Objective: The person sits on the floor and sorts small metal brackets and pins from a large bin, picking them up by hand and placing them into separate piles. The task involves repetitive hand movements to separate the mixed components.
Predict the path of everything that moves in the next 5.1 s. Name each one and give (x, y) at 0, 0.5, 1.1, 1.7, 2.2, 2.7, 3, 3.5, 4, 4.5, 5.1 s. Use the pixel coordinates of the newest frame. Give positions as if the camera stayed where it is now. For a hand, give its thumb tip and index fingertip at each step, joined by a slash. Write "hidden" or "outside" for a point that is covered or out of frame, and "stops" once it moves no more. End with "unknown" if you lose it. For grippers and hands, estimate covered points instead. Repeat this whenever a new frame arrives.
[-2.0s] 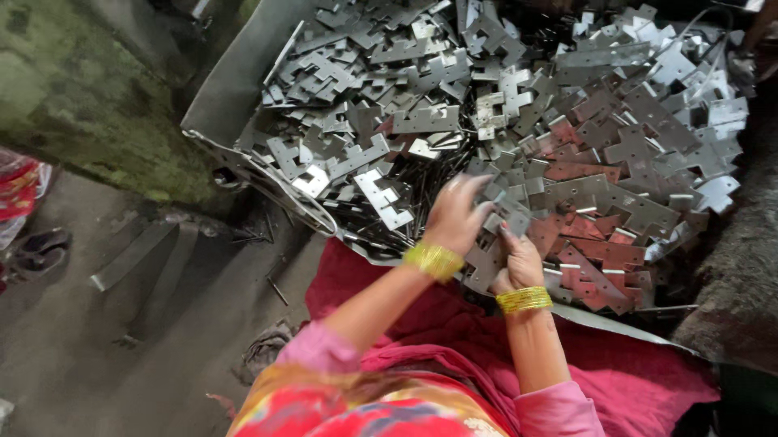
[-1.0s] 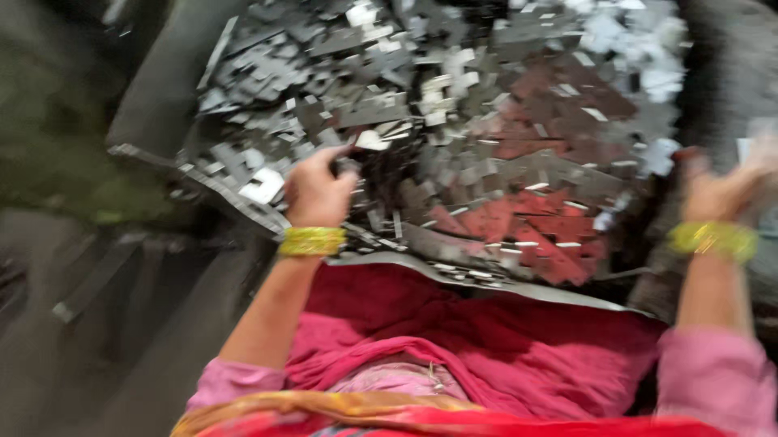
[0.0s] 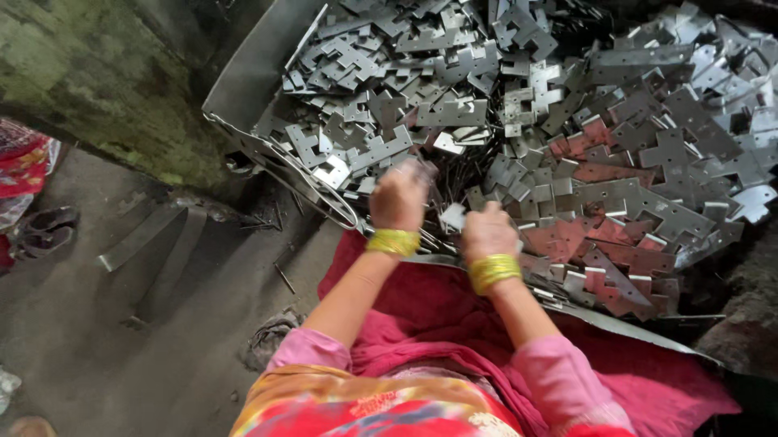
notched steel hinge leaf: (459, 218) (632, 223) (533, 256) (506, 246) hidden hidden hidden hidden hidden hidden hidden
thin steel hinge pin: hidden (571, 216) (515, 250) (484, 233) hidden hidden hidden hidden hidden hidden hidden
notched steel hinge leaf: hidden hidden (503, 188) (484, 236) hidden hidden hidden hidden hidden hidden hidden
notched steel hinge leaf: hidden hidden hidden hidden hidden (462, 163) (417, 218) (522, 233) (549, 261) (540, 267) (526, 247)
thin steel hinge pin: hidden hidden hidden hidden hidden hidden hidden hidden (534, 260) (523, 269) (509, 233)
left hand: (430, 173)/(423, 178) (489, 203)/(483, 195) (498, 183)/(498, 172) (482, 253)/(471, 239) (468, 171)/(469, 166) (449, 155)/(435, 146) (422, 203)/(390, 169) (485, 223)/(490, 207) (475, 125)/(475, 114) (491, 163)/(491, 160) (509, 257)/(494, 241)
right hand: (477, 230)/(475, 227) (613, 233)/(625, 224) (536, 236)/(529, 226) (499, 229)/(496, 214) (614, 272)/(621, 260) unknown

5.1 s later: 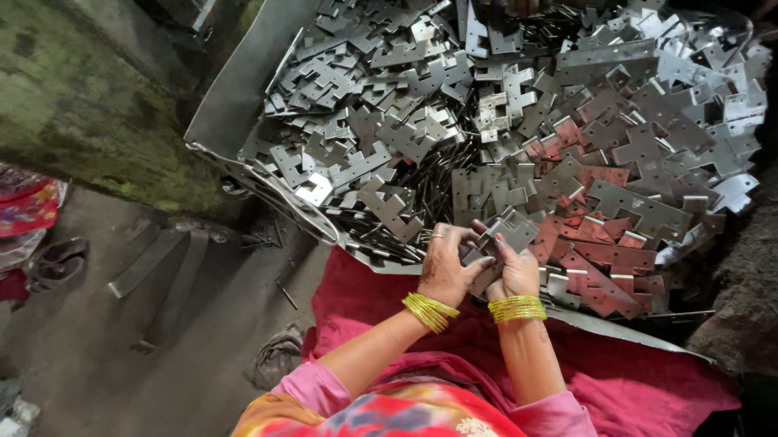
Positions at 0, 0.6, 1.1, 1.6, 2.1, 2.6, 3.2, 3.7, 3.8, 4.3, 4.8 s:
notched steel hinge leaf: hidden hidden (455, 244) (478, 162) (466, 202) (617, 219) (466, 252) (494, 244) (491, 230) outside hidden
thin steel hinge pin: hidden hidden hidden hidden hidden (581, 208) (447, 263) (473, 235) (487, 211) outside hidden
notched steel hinge leaf: hidden hidden hidden hidden hidden hidden (431, 224) (471, 237) (487, 219) outside hidden
left hand: (489, 261)/(474, 245) (407, 208)/(402, 201) (443, 231)/(446, 224) (352, 221)/(357, 212) (413, 196)/(415, 190) (456, 204)/(454, 195) (407, 227)/(407, 217) (476, 253)/(465, 238) (473, 232)/(473, 226) (427, 151)/(424, 142) (475, 243)/(466, 226)
right hand: (498, 233)/(492, 223) (643, 271)/(661, 261) (594, 237)/(638, 205) (453, 192)/(454, 179) (486, 197)/(482, 197) (631, 193)/(621, 184) (457, 234)/(453, 226) (492, 222)/(479, 216) (508, 212)/(542, 184) outside (576, 245)/(561, 231)

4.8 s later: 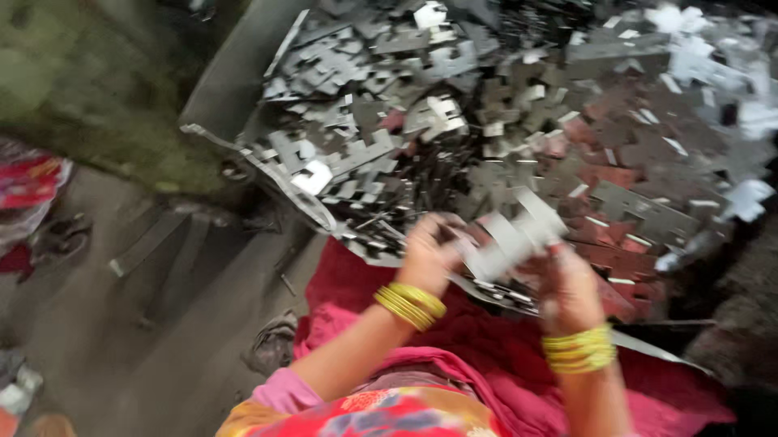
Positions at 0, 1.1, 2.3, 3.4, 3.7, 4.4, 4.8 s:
notched steel hinge leaf: (515, 235) (621, 286) (522, 246) (749, 268) outside hidden hidden
thin steel hinge pin: hidden (600, 291) (511, 244) hidden hidden hidden hidden
notched steel hinge leaf: hidden hidden (506, 221) (739, 258) outside hidden hidden
notched steel hinge leaf: hidden hidden hidden hidden (443, 193) (440, 184) (565, 189)
left hand: (465, 239)/(456, 222) (492, 166)/(494, 154) (517, 197)/(522, 187) (383, 153)/(382, 153) (428, 187)/(424, 163) (354, 227)/(356, 218) (465, 182)/(467, 177)
right hand: (569, 247)/(555, 231) (652, 264)/(632, 245) (550, 224)/(527, 210) (734, 283)/(770, 291) (717, 237)/outside (459, 183)/(461, 185) (550, 196)/(569, 186)

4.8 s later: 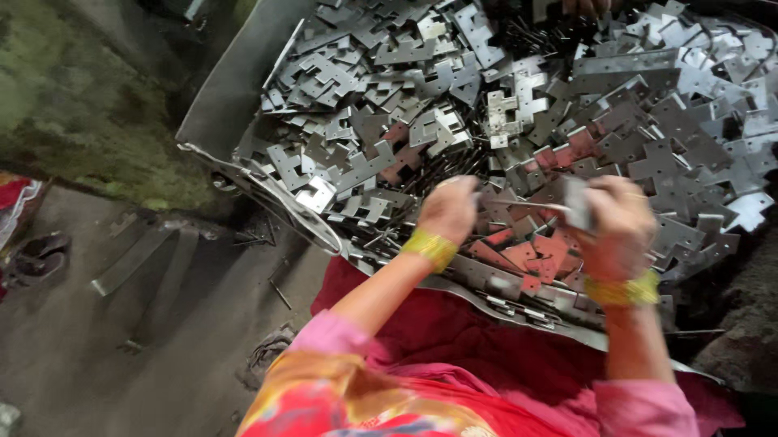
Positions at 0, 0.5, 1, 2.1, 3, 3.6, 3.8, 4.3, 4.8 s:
notched steel hinge leaf: (576, 204) (549, 253) (495, 252) outside hidden hidden hidden hidden hidden
thin steel hinge pin: (525, 204) (536, 236) hidden hidden hidden hidden hidden hidden hidden
notched steel hinge leaf: hidden (450, 191) (466, 239) outside hidden hidden hidden hidden hidden
notched steel hinge leaf: hidden hidden hidden (373, 133) (434, 189) (555, 262) (513, 265) (507, 263) (503, 259)
thin steel hinge pin: hidden hidden hidden hidden hidden (524, 273) (491, 270) (492, 259) (483, 248)
notched steel hinge leaf: hidden hidden hidden hidden hidden hidden (412, 210) (472, 225) (486, 256)
left hand: (471, 195)/(473, 189) (439, 194)/(431, 183) (442, 238)/(440, 230) (372, 162)/(369, 145) (377, 238)/(379, 227) (473, 200)/(472, 192) (410, 206)/(404, 197) (466, 212)/(462, 204) (478, 267)/(466, 244)
right hand: (561, 211)/(581, 201) (553, 234)/(542, 226) (497, 234)/(483, 228) outside (446, 205)/(451, 194) (549, 255)/(545, 236) (513, 248)/(502, 238) (505, 246)/(493, 235) (499, 240)/(491, 236)

